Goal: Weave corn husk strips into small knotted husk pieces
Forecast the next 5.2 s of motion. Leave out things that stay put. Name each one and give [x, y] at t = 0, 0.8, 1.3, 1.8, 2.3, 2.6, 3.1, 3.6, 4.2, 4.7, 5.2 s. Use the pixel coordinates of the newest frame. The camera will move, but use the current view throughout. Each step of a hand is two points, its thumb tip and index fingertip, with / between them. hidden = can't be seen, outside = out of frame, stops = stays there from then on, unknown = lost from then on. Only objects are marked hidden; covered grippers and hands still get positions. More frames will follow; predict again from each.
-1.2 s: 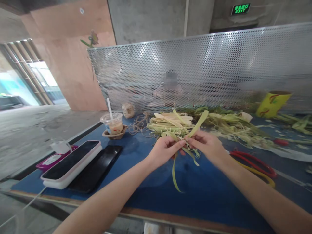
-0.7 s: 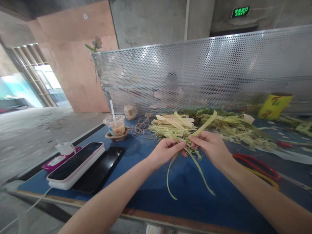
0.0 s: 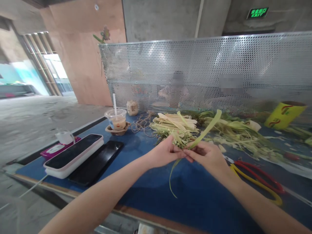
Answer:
left hand: [190, 155]/[189, 138] [189, 145]/[186, 150] [184, 142]/[183, 147] [173, 130]/[181, 144] [189, 145]/[190, 149] [186, 143]/[187, 145] [189, 147]/[186, 145] [191, 151]/[187, 146] [192, 155]/[188, 152] [193, 152]/[194, 159] [195, 152]/[192, 161]
right hand: [184, 150]/[184, 152] [184, 151]/[184, 151] [186, 148]/[189, 154] [190, 144]/[189, 140] [193, 143]/[190, 137] [189, 157]/[181, 151] [194, 144]/[191, 145] [189, 146]/[190, 154] [191, 157]/[190, 155] [190, 151]/[194, 153] [200, 155]/[190, 154]

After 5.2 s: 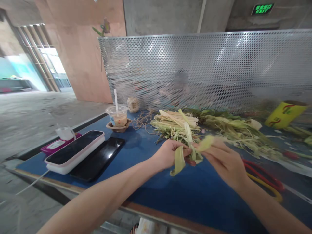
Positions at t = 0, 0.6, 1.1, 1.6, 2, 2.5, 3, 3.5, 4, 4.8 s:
knotted green corn husk piece: [192, 150] [194, 158] [185, 170] [201, 163] [201, 165] [199, 164] [197, 164] [195, 163] [194, 164] [192, 156]
left hand: [200, 149]/[196, 158] [201, 151]/[198, 167] [205, 177]/[197, 175] [208, 173]/[204, 182] [200, 168]/[198, 178] [192, 166]/[192, 173] [194, 164]/[189, 172] [195, 162]/[185, 174] [191, 164]/[183, 174] [192, 158]/[188, 171]
right hand: [204, 152]/[195, 151] [199, 158]/[195, 160] [193, 171]/[179, 166] [212, 157]/[194, 159] [211, 154]/[193, 158] [209, 166]/[192, 163] [201, 167]/[197, 171] [201, 160]/[201, 164] [198, 166]/[196, 169] [198, 156]/[195, 157]

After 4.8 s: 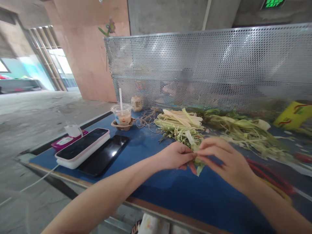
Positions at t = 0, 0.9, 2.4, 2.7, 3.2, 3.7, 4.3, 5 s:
knotted green corn husk piece: [196, 155] [197, 151] [199, 149] [195, 144] [194, 145] [195, 151] [198, 152] [199, 152]
left hand: [197, 156]/[193, 169] [196, 150]/[197, 161] [198, 151]/[201, 164] [199, 145]/[198, 155] [201, 149]/[202, 155] [199, 154]/[204, 163] [201, 156]/[205, 166] [201, 155]/[205, 165]
right hand: [203, 155]/[199, 156] [205, 151]/[200, 152] [209, 156]/[207, 157] [213, 147]/[214, 157] [202, 152]/[202, 158] [205, 152]/[200, 152] [209, 151]/[205, 154] [208, 151]/[205, 152]

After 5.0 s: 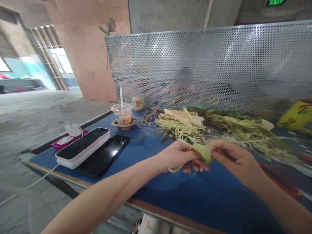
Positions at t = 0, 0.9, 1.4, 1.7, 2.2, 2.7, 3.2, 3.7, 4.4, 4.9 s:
knotted green corn husk piece: [201, 153] [200, 155] [199, 156] [199, 156] [196, 155] [196, 152] [194, 152] [193, 151] [198, 143] [201, 144]
left hand: [203, 156]/[207, 166] [200, 158]/[204, 169] [204, 158]/[202, 169] [204, 158]/[202, 169] [197, 158]/[201, 166] [198, 155]/[198, 165] [193, 155]/[198, 163] [194, 155]/[199, 163] [208, 160]/[203, 156] [199, 143]/[191, 143]
right hand: [211, 152]/[208, 153] [211, 155]/[206, 157] [210, 157]/[206, 154] [210, 155]/[206, 152] [203, 162]/[203, 160] [203, 157]/[204, 159] [202, 158]/[201, 157] [203, 156]/[202, 156] [207, 155]/[210, 162] [219, 153]/[232, 165]

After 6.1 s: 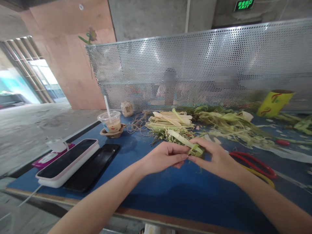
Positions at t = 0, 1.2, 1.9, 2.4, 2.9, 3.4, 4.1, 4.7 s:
knotted green corn husk piece: [193, 149] [192, 148] [187, 151] [187, 146] [188, 153] [189, 151] [189, 153] [187, 155]
left hand: [190, 157]/[191, 160] [177, 134]/[178, 141] [191, 152]/[189, 146] [185, 147]/[182, 148] [189, 153]/[185, 154] [187, 153]/[191, 152] [190, 156]/[185, 145] [185, 143]/[188, 149]
right hand: [190, 155]/[186, 148] [193, 147]/[192, 149] [192, 148]/[191, 157] [191, 150]/[186, 141] [193, 145]/[197, 158] [199, 144]/[193, 143] [189, 152]/[191, 155] [186, 155]/[189, 161]

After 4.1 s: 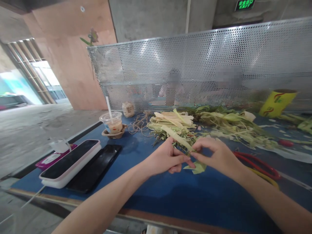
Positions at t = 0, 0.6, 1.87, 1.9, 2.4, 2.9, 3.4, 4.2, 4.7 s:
knotted green corn husk piece: [192, 153] [190, 156] [189, 156] [189, 156] [185, 153] [183, 147] [192, 149] [192, 147] [179, 149]
left hand: [192, 156]/[187, 146] [188, 143]/[191, 150] [199, 163]/[192, 162] [199, 163]/[192, 162] [190, 152]/[185, 151] [189, 147]/[184, 150] [189, 155]/[186, 137] [189, 155]/[185, 138] [174, 139]/[178, 140]
right hand: [191, 153]/[194, 156] [188, 156]/[192, 162] [190, 151]/[190, 141] [190, 151]/[190, 141] [192, 152]/[195, 147] [190, 153]/[191, 158] [189, 156]/[189, 144] [191, 146]/[191, 151] [181, 150]/[187, 156]

